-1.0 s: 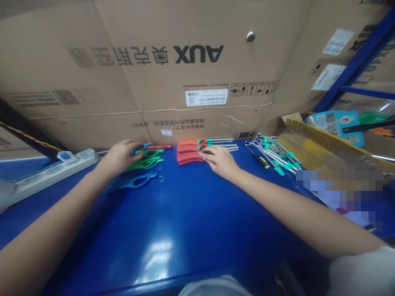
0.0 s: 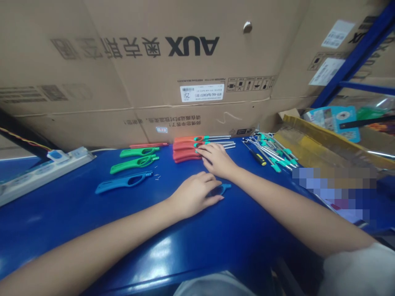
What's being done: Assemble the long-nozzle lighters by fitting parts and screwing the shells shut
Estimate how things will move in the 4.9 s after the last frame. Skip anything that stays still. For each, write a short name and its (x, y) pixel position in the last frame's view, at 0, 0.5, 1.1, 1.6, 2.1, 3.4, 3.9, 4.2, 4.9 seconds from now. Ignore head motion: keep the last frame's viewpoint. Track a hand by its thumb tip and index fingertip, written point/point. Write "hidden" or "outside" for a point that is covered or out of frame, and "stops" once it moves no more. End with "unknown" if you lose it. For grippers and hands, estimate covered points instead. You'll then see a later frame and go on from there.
blue lighter shell half: (209, 190) (204, 191) (197, 186) (198, 183) (198, 184) (218, 170) (220, 178) (206, 199) (203, 197)
blue lighter shell half: (209, 193) (204, 194) (198, 190) (198, 186) (198, 187) (199, 182) (195, 183) (198, 182) (199, 183)
left hand: (222, 199)/(223, 187) (194, 201)/(199, 185) (193, 194)/(196, 186) (192, 192)/(193, 182) (192, 192)/(193, 182) (192, 190)/(193, 178) (191, 190)/(193, 181) (192, 189)/(193, 180) (192, 200)/(200, 191)
right hand: (204, 158)/(195, 152) (211, 156)/(203, 154) (209, 178)/(209, 178) (208, 195)/(210, 181) (208, 195)/(209, 180) (223, 167)/(221, 167) (228, 173)/(226, 174) (212, 196)/(213, 194) (217, 189)/(214, 188)

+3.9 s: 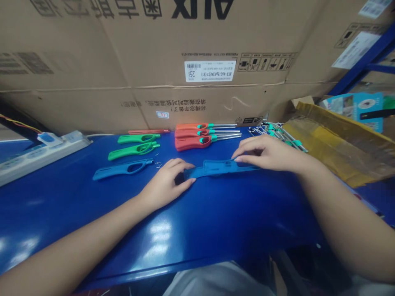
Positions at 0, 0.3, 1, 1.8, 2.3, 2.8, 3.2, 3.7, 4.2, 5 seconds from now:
blue lighter shell half: (228, 167) (212, 190) (209, 187) (204, 186) (206, 187) (204, 187) stops
left hand: (194, 179)/(196, 170) (195, 179)/(196, 170) (195, 190)/(203, 180) (184, 186)/(197, 178) (188, 187)/(197, 178) (187, 185)/(195, 177) (189, 186)/(195, 178) (192, 186)/(195, 177) (195, 190)/(196, 177) (189, 195)/(192, 188)
right hand: (235, 162)/(232, 164) (217, 186)/(218, 184) (222, 179)/(219, 178) (216, 179)/(215, 177) (224, 167)/(222, 165) (270, 145)/(271, 145) (274, 136)/(275, 138) (275, 143)/(275, 142) unknown

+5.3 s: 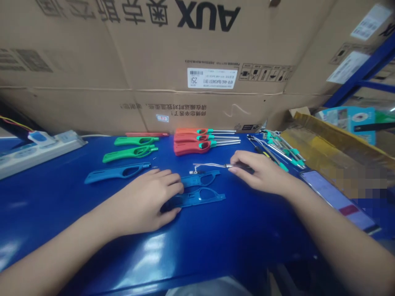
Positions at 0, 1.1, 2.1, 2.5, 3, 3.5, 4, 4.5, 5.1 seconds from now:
metal nozzle with green collar and wires: (233, 167) (228, 191) stops
left hand: (181, 206)/(183, 197) (190, 193)/(191, 187) (193, 196)/(198, 193) (192, 193)/(197, 192) (192, 195)/(196, 194) (192, 194)/(196, 193) (193, 193)/(196, 191) (193, 194)/(197, 193) (194, 197)/(197, 195)
right hand: (230, 170)/(232, 169) (226, 196)/(227, 197) (227, 195)/(234, 201) (230, 197)/(233, 206) (206, 207)/(198, 200) (205, 204)/(202, 202) (204, 207)/(199, 201) (205, 204)/(201, 202) (209, 194)/(210, 193)

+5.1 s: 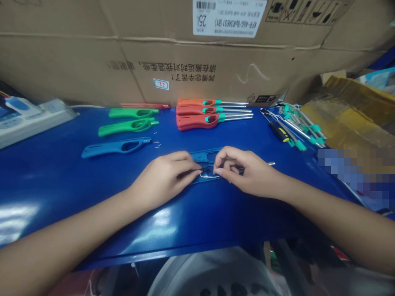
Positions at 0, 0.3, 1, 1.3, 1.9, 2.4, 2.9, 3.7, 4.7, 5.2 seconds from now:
metal nozzle with green collar and wires: (236, 170) (236, 170) (237, 170) (238, 170) (239, 175) (239, 176) (229, 177) (232, 176) (229, 179) (230, 179)
left hand: (199, 173)/(202, 172) (200, 171)/(203, 172) (198, 178)/(202, 175) (199, 184)/(200, 175) (199, 184)/(209, 174) (199, 185)/(202, 179) (193, 183)/(201, 175) (196, 189)/(208, 186) (198, 193)/(206, 189) (198, 193)/(207, 187)
right hand: (217, 171)/(218, 170) (216, 173)/(217, 172) (217, 175)/(217, 174) (217, 176)/(215, 176) (214, 170)/(215, 174) (215, 170)/(216, 173) (223, 185)/(215, 181) (221, 178)/(218, 181) (223, 179)/(223, 185) (224, 179)/(223, 185)

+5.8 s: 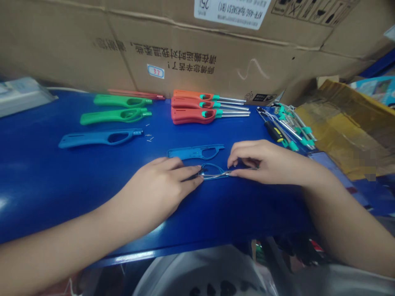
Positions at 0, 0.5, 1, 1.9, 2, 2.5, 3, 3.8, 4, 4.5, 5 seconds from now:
small green plastic trigger: hidden hidden hidden hidden hidden hidden hidden (282, 118) (282, 118) (261, 119) (244, 149)
left hand: (187, 186)/(202, 180) (189, 181)/(200, 176) (188, 181)/(199, 176) (197, 178)/(207, 172) (197, 178)/(206, 172) (197, 176)/(203, 174) (197, 177)/(201, 178) (200, 185)/(202, 186) stops
right hand: (234, 174)/(232, 172) (229, 169)/(236, 171) (218, 170)/(218, 168) (280, 118)/(276, 112) (281, 121)/(277, 115) (278, 121)/(274, 119) (277, 121)/(275, 115) (279, 120)/(278, 114) (278, 120)/(278, 117) (256, 119)/(263, 117) (243, 138)/(242, 138)

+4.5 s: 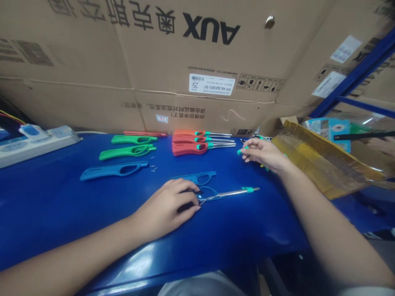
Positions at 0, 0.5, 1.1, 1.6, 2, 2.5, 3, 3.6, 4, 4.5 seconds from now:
blue lighter shell half: (197, 196) (198, 196) (198, 195) (193, 198) (192, 198) (191, 200) (190, 202) (191, 202) (197, 204) (199, 204)
small green plastic trigger: (243, 150) (233, 175) (225, 173) (208, 191) (204, 195) (203, 196) (203, 198) (203, 199) (205, 199) hidden
left hand: (197, 206)/(198, 209) (197, 206)/(198, 208) (196, 204)/(200, 199) (196, 205)/(198, 194) (197, 205)/(199, 195) (198, 205)/(200, 196) (198, 207)/(200, 198) (198, 207)/(199, 198) (198, 207)/(208, 195) (199, 211)/(205, 202)
right hand: (238, 151)/(245, 149) (231, 165)/(231, 165) (230, 179)/(232, 175) (215, 192)/(215, 194) (211, 198)/(213, 200) (212, 198)/(214, 201) (211, 199)/(215, 202) (217, 201)/(214, 205) (214, 202)/(209, 203) (211, 207)/(205, 205)

